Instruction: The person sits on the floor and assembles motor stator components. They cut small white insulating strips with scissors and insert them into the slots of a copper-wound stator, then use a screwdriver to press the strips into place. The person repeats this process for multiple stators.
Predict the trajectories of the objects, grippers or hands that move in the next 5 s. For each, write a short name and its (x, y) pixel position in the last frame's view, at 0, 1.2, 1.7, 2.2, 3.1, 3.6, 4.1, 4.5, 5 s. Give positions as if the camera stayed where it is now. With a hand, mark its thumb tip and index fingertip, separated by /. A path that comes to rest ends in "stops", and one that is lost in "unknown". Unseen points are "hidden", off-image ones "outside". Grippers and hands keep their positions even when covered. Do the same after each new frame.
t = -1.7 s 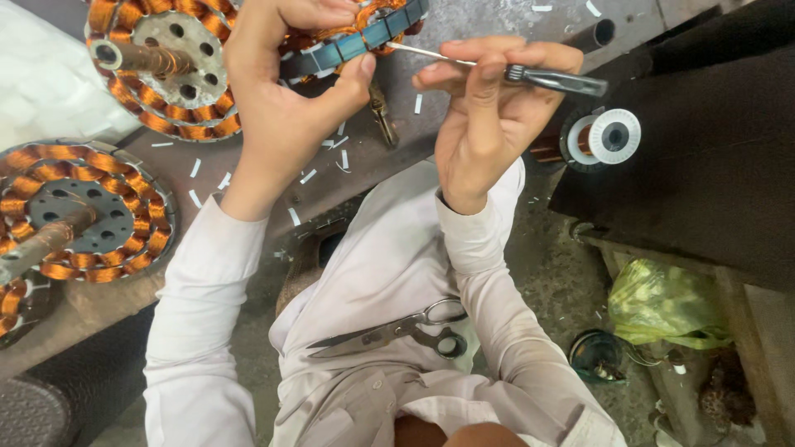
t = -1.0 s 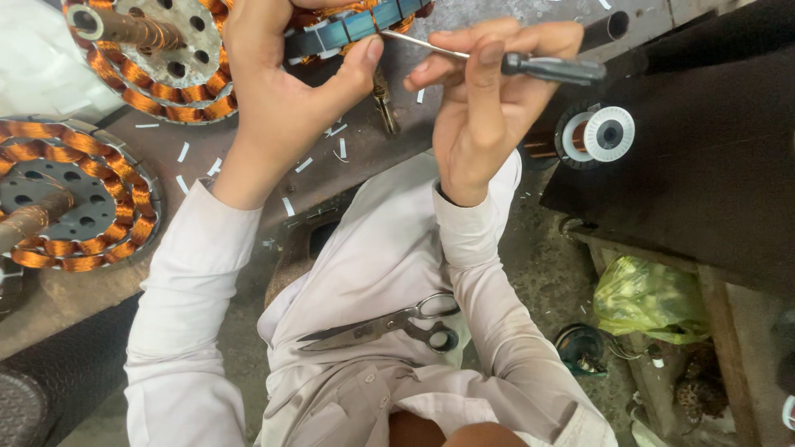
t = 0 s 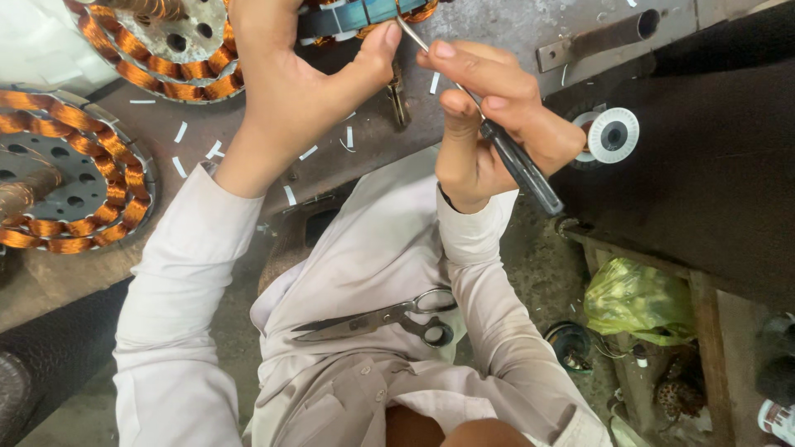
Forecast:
copper-wound stator with blue rim: (363, 15) (352, 14) (346, 18) (348, 15) (350, 15) (354, 2) (354, 13) (354, 20) (353, 20)
black-handled screwdriver: (484, 122) (490, 104) (443, 129) (456, 129) (472, 121) (461, 129) (476, 136) (464, 135) (456, 136)
left hand: (387, 38)/outside (368, 39)/(337, 0) (362, 39)/(331, 5) (362, 44)/(329, 3) (363, 47)/outside (363, 47)/(369, 32) unknown
right hand: (448, 100)/(509, 101) (467, 86)/(512, 85) (398, 84)/(445, 77) (407, 83)/(443, 74) (432, 84)/(460, 85) (408, 97)/(446, 74) (434, 119)/(465, 91) (421, 118)/(450, 85) (415, 119)/(447, 87)

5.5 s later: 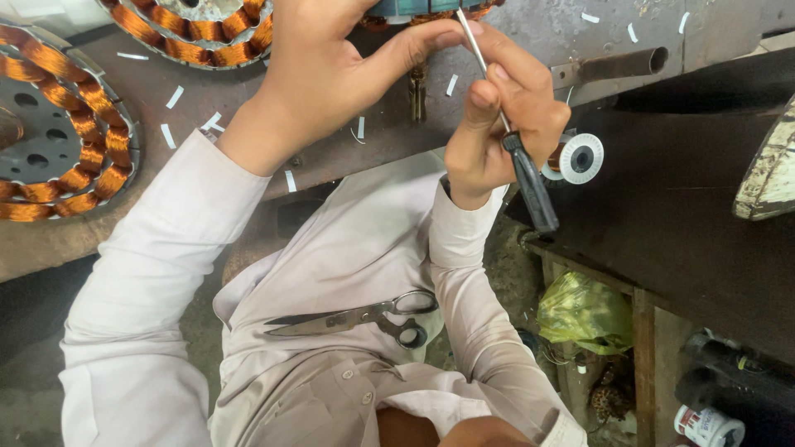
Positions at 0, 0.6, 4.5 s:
black-handled screwdriver: (508, 130) (519, 141) (555, 132)
left hand: (433, 46)/(423, 7) (411, 45)/(407, 9) unknown
right hand: (479, 93)/(498, 86) (493, 107)/(515, 98) (513, 126)/(592, 100)

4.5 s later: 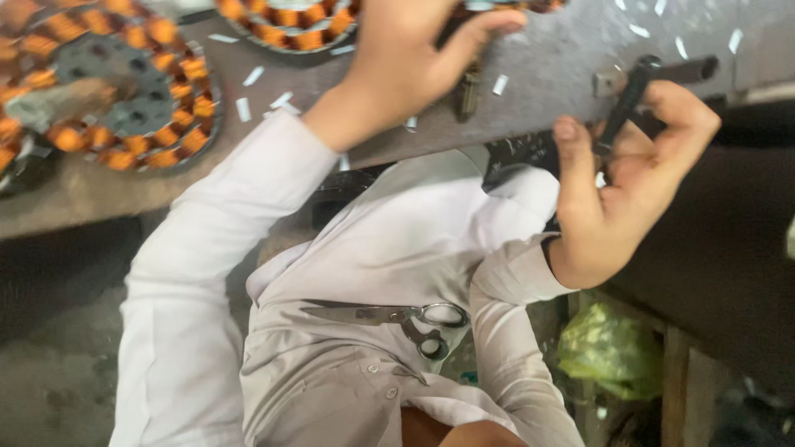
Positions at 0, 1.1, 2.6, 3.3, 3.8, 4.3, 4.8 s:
copper-wound stator with blue rim: hidden (489, 13) (549, 1) outside outside outside outside
black-handled screwdriver: (611, 134) hidden (637, 132) (632, 186) (570, 138) (608, 84) (562, 25)
right hand: (569, 125)/(654, 105) (600, 41)/(573, 38) (637, 133)/(651, 75) (613, 145)/(642, 81) (638, 90)/(612, 77) (596, 95)/(619, 66) (583, 101)/(583, 46)

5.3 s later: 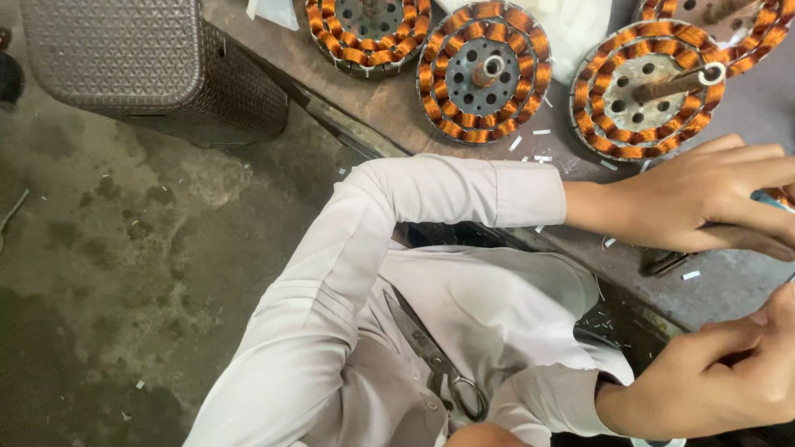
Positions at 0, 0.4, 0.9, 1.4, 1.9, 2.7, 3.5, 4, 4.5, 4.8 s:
copper-wound stator with blue rim: (776, 201) (781, 202) (789, 213) (792, 221) outside (782, 225) (778, 223) (782, 222) (778, 222) (762, 211)
black-handled screwdriver: (738, 278) (782, 277) (778, 286) (781, 288) (767, 292) (771, 301) outside (786, 307) (790, 310) (786, 302)
left hand: (773, 269)/outside (774, 265)/outside (782, 273)/outside (782, 265)/outside (789, 269)/outside (782, 259)/outside (781, 250)/outside (776, 251)/outside outside outside
right hand: (755, 335)/(784, 289) (759, 329)/(772, 291) (768, 329)/(780, 297) (763, 332)/(778, 298) (755, 317)/(774, 288) (758, 316)/(794, 302) (765, 343)/outside (765, 332)/outside (780, 338)/outside (775, 370)/outside

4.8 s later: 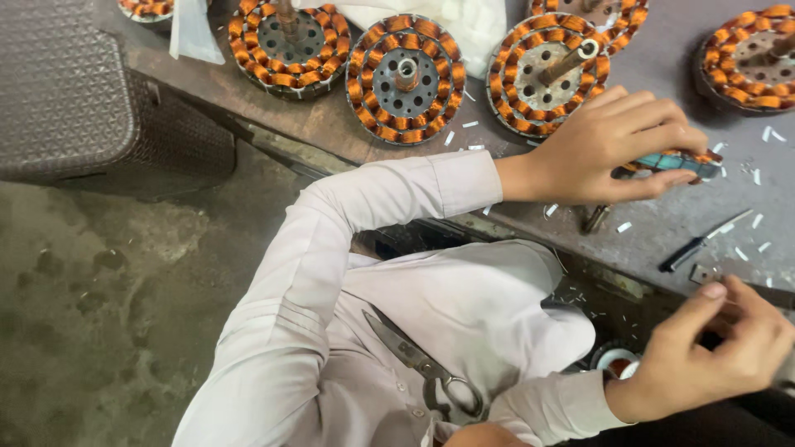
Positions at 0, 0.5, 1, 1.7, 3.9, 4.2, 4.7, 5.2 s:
copper-wound stator with blue rim: (665, 163) (652, 183) stops
large metal scissors: (425, 366) (465, 373) (445, 408) (507, 352) (530, 369) (526, 367) (528, 371) (539, 391)
left hand: (681, 186)/(703, 145) (694, 298)/(733, 307) (598, 378)/(627, 385) (414, 225)/(415, 217) unknown
right hand: (703, 300)/(717, 286) (472, 406)/(491, 388) outside/(472, 440) (455, 366)/(453, 367) (528, 365)/(513, 364) (524, 363)/(508, 364) (527, 367)/(511, 367) (487, 367)/(479, 364)

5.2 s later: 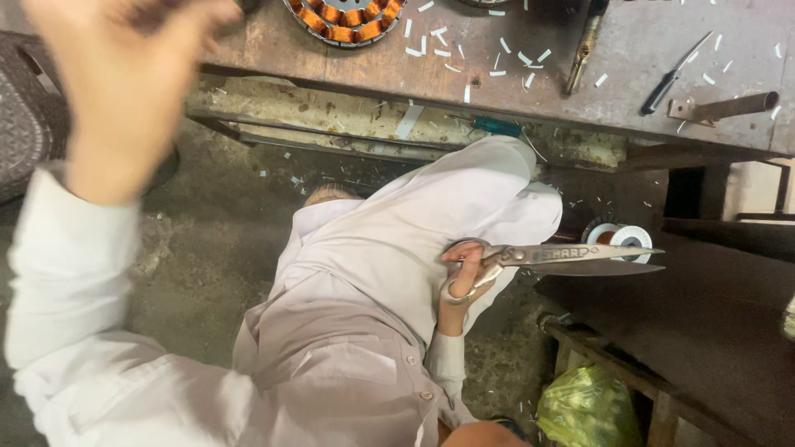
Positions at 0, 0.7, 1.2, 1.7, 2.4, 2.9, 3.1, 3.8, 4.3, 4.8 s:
copper-wound stator with blue rim: (599, 6) (599, 6) (599, 6) (599, 6) (599, 6) (599, 6) (599, 6) (621, 52) (616, 78) (610, 89)
large metal scissors: (528, 257) (416, 165) (405, 167) (399, 176) (413, 242) (411, 308) stops
small white insulating strip: hidden (421, 132) (420, 128) (419, 130) (421, 102) (590, 137) (652, 152) (686, 56) (657, 75) (660, 80)
left hand: (245, 61)/(248, 51) (411, 131)/(412, 119) (407, 129)/(410, 116) (408, 132)/(409, 120) (414, 105)/(413, 89) (566, 132)/(584, 129) (624, 142)/(654, 139) (647, 47)/outside (624, 62)/(659, 22) (617, 71)/(651, 33)
right hand: (477, 246)/(468, 248) (364, 205)/(385, 174) (360, 195)/(390, 158) (366, 181)/(387, 152) (401, 264)/(424, 272) (481, 325)/(489, 294) (599, 206)/(649, 180) (679, 70)/(702, 62) (658, 88)/(680, 74) (653, 83)/(677, 84)

